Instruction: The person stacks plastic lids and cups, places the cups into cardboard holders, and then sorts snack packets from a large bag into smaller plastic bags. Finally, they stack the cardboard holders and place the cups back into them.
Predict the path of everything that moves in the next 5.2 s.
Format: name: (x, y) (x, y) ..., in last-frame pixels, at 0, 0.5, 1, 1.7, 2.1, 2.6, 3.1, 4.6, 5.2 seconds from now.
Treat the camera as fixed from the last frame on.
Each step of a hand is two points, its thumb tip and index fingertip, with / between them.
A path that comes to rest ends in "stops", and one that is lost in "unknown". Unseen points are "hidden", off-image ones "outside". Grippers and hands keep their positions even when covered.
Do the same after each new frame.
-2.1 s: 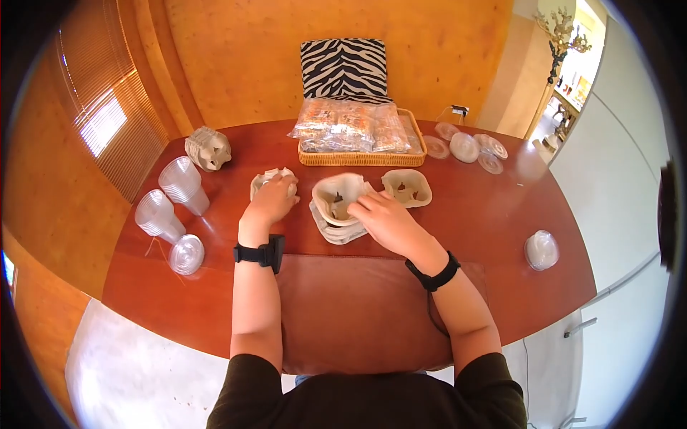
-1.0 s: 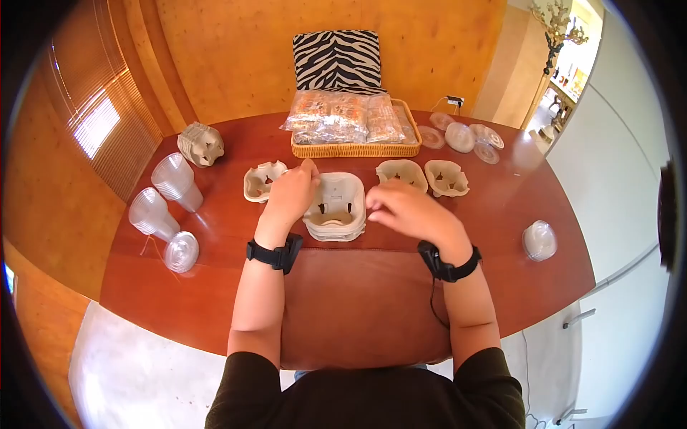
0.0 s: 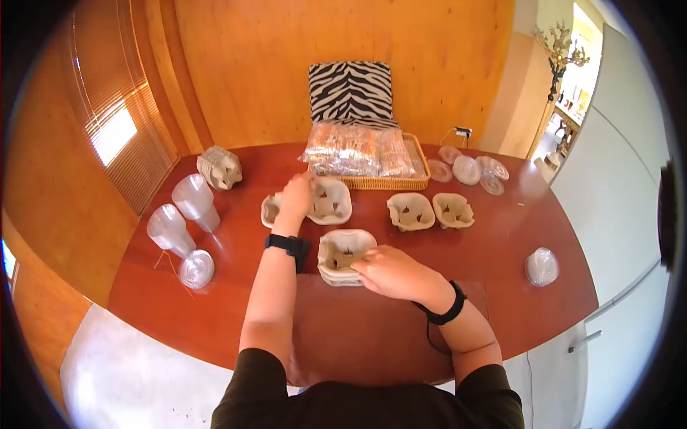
cardboard cup holder: (347, 252) (347, 251) (350, 251) (395, 188) (385, 198) (383, 197) (383, 194) (364, 198) (372, 205)
cardboard cup holder: hidden hidden hidden (384, 185) (376, 194) (375, 195) (373, 192) (275, 164) (332, 174)
left hand: (312, 184)/(313, 179) (327, 217)/(329, 200) (292, 224)/(298, 190) (380, 211)/(365, 193) (377, 206)/(371, 171) (377, 224)/(376, 183) (374, 221)/(374, 183) (251, 165)/(240, 158) (304, 168)/(304, 161)
right hand: (363, 278)/(362, 272) (364, 278)/(367, 274) (351, 277)/(360, 272) (392, 211)/(398, 196) (382, 221)/(376, 195) (380, 228)/(378, 199) (382, 228)/(383, 200) (372, 209)/(369, 202) (376, 195)/(378, 183)

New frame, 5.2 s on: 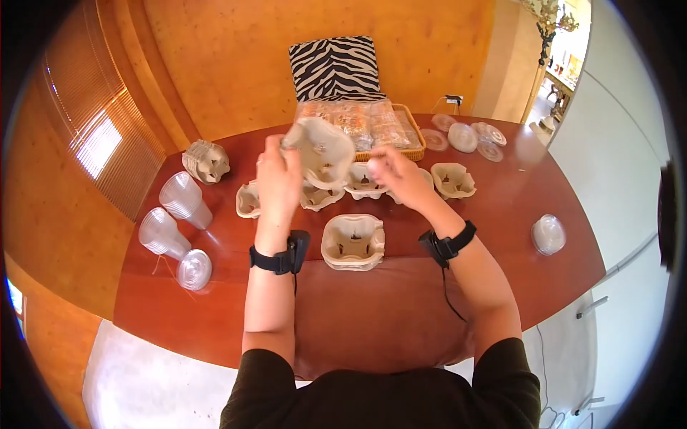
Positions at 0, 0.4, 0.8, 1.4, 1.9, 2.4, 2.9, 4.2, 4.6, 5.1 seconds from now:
cardboard cup holder: (320, 193) (320, 193) (322, 186) (316, 184) (313, 184) stops
cardboard cup holder: (320, 152) (440, 168) (495, 176) (494, 183) stops
cardboard cup holder: (353, 240) (353, 240) (353, 240) (353, 240) (353, 240) (353, 240) (351, 241) (399, 198) (442, 208) (443, 216)
cardboard cup holder: hidden hidden hidden hidden hidden hidden hidden (399, 226) (365, 205) (380, 224)
cardboard cup holder: (353, 246) (353, 246) (353, 246) (353, 246) (353, 246) (353, 246) (351, 247) (397, 233) (362, 213) (378, 230)
left hand: (290, 149)/(289, 142) (365, 182)/(353, 165) (318, 206)/(322, 198) (345, 206)/(357, 193) (339, 209)/(352, 195) (325, 206)/(338, 182) (337, 199)/(340, 171) (376, 218)/(372, 206) (346, 204)/(357, 185) (362, 217)/(378, 205)
right hand: (371, 170)/(372, 158) (452, 162)/(455, 146) (505, 179)/(505, 172) (456, 188)/(457, 168) (428, 205)/(423, 188) (404, 199)/(389, 187) (363, 274)/(362, 256) (418, 201)/(411, 186) (459, 218)/(452, 216) (414, 226)/(413, 202)

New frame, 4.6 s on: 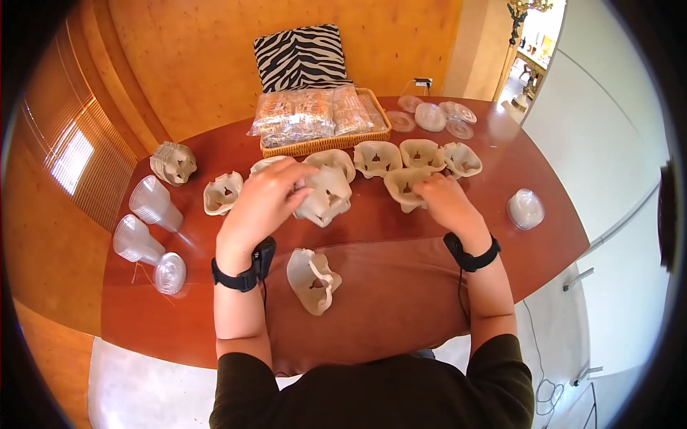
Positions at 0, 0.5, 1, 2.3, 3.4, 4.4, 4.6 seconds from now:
cardboard cup holder: (323, 190) (338, 208) (358, 219) (354, 209) (365, 209) stops
cardboard cup holder: (322, 198) (342, 216) (357, 228) (298, 220) (314, 221) (302, 221) (302, 221)
cardboard cup holder: (313, 281) (313, 281) (313, 281) (313, 281) (453, 182) (456, 192) (456, 192)
left hand: (305, 191)/(315, 170) (321, 202)/(336, 189) (339, 211)/(355, 198) (288, 215)/(288, 211) (335, 239)/(333, 222) (358, 243)/(370, 219) (335, 238)/(339, 210)
right hand: (428, 197)/(421, 196) (376, 208)/(373, 183) (370, 202)/(359, 205) (372, 223)/(368, 219) (480, 203)/(471, 195) (508, 210)/(525, 184) (504, 203)/(512, 176)

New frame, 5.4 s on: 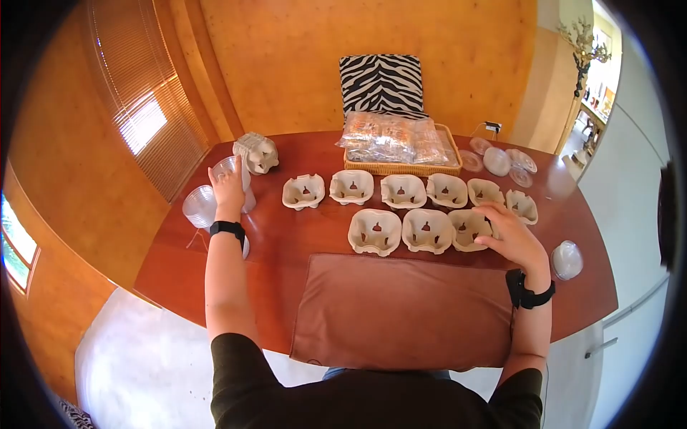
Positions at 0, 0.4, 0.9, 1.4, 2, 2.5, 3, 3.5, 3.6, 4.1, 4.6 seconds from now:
stack of clear plastic cups: (233, 182) (245, 183) (263, 182) (304, 161) (304, 161) (304, 161) (304, 161) (296, 155) (296, 156) (268, 169) (237, 184)
stack of clear plastic cups: (202, 208) (202, 208) (202, 208) (214, 209) (268, 178) (392, 289) stops
left hand: (239, 192)/(237, 156) (249, 189)/(252, 156) (250, 194)/(254, 157) (224, 213)/(200, 177) (259, 202)/(262, 183) (366, 310)/(374, 302) (339, 208)/(343, 189) (307, 178)/(309, 136) (300, 178)/(303, 141) (273, 173)/(267, 143) (240, 197)/(224, 179)
right hand: (480, 242)/(478, 211) (467, 241)/(463, 213) (460, 248)/(457, 222) (458, 252)/(453, 225) (445, 244)/(442, 220) (423, 307)/(400, 258) (413, 323)/(408, 301) (414, 320)/(408, 300) (415, 320)/(409, 299) (415, 322)/(402, 297) (413, 320)/(408, 298)

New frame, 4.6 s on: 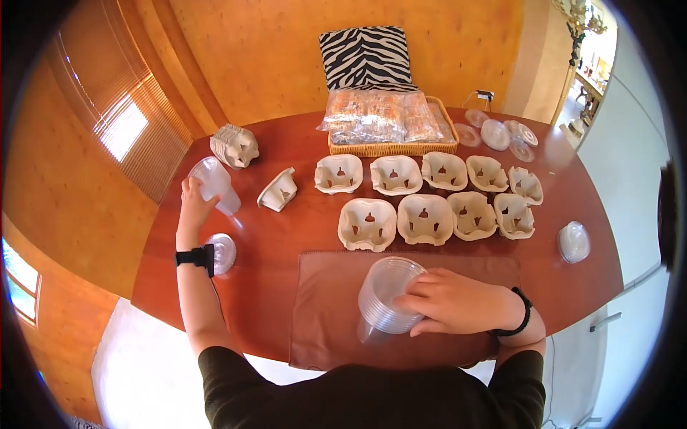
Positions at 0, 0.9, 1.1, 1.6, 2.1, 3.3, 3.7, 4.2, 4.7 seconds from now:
cardboard cup holder: (278, 190) (294, 213) (309, 214) (319, 219) stops
stack of clear plastic cups: (391, 297) (385, 328) (380, 326) (385, 336) (398, 333) (394, 321) (394, 325) (400, 318) (403, 325)
clear plastic cup: hidden hidden hidden (377, 308) (336, 133) (337, 159) (342, 162) (336, 164) (336, 164)
clear plastic cup: hidden hidden hidden hidden hidden (394, 319) (388, 306) (420, 191) (401, 161)
left hand: (219, 199)/(200, 182) (275, 222)/(279, 219) (292, 229)/(298, 223) (347, 222)/(346, 181) (339, 155)/(339, 149) (347, 184)/(345, 159) (359, 177)/(361, 152) (400, 224)/(400, 215) (398, 171)/(400, 167)
right hand: (415, 331)/(408, 308) (420, 351)/(415, 349) (412, 352)/(407, 350) (415, 352)/(413, 347) (419, 332)/(404, 299) (400, 360)/(411, 358) (415, 341)/(417, 334) (435, 298)/(433, 277) (423, 361)/(411, 351)

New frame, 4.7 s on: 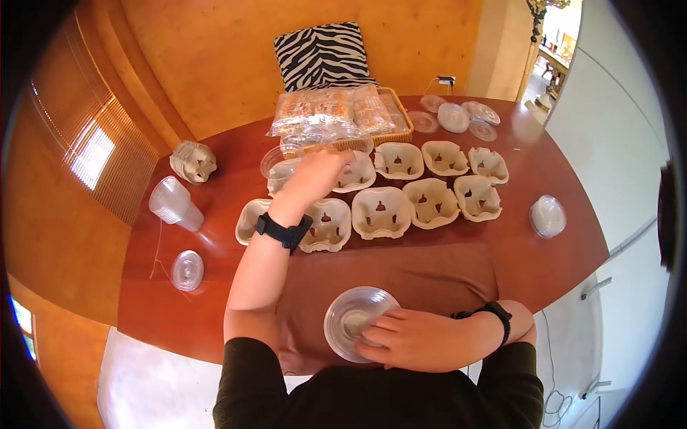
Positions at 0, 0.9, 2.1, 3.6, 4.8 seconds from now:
stack of clear plastic cups: (362, 324) (338, 323) (357, 295) (340, 291) (358, 282)
clear plastic cup: (362, 322) (340, 324) (398, 150) (386, 156) (386, 156)
clear plastic cup: hidden hidden (358, 292) (331, 236) (244, 215)
left hand: (345, 167)/(347, 164) (347, 231)/(355, 199) (354, 277)/(360, 264) (317, 286)/(322, 276) (311, 245)/(295, 203)
right hand: (389, 357)/(374, 349) (360, 356)/(366, 352) (409, 159)/(405, 155) (367, 288)/(353, 268) (382, 304)/(380, 300)

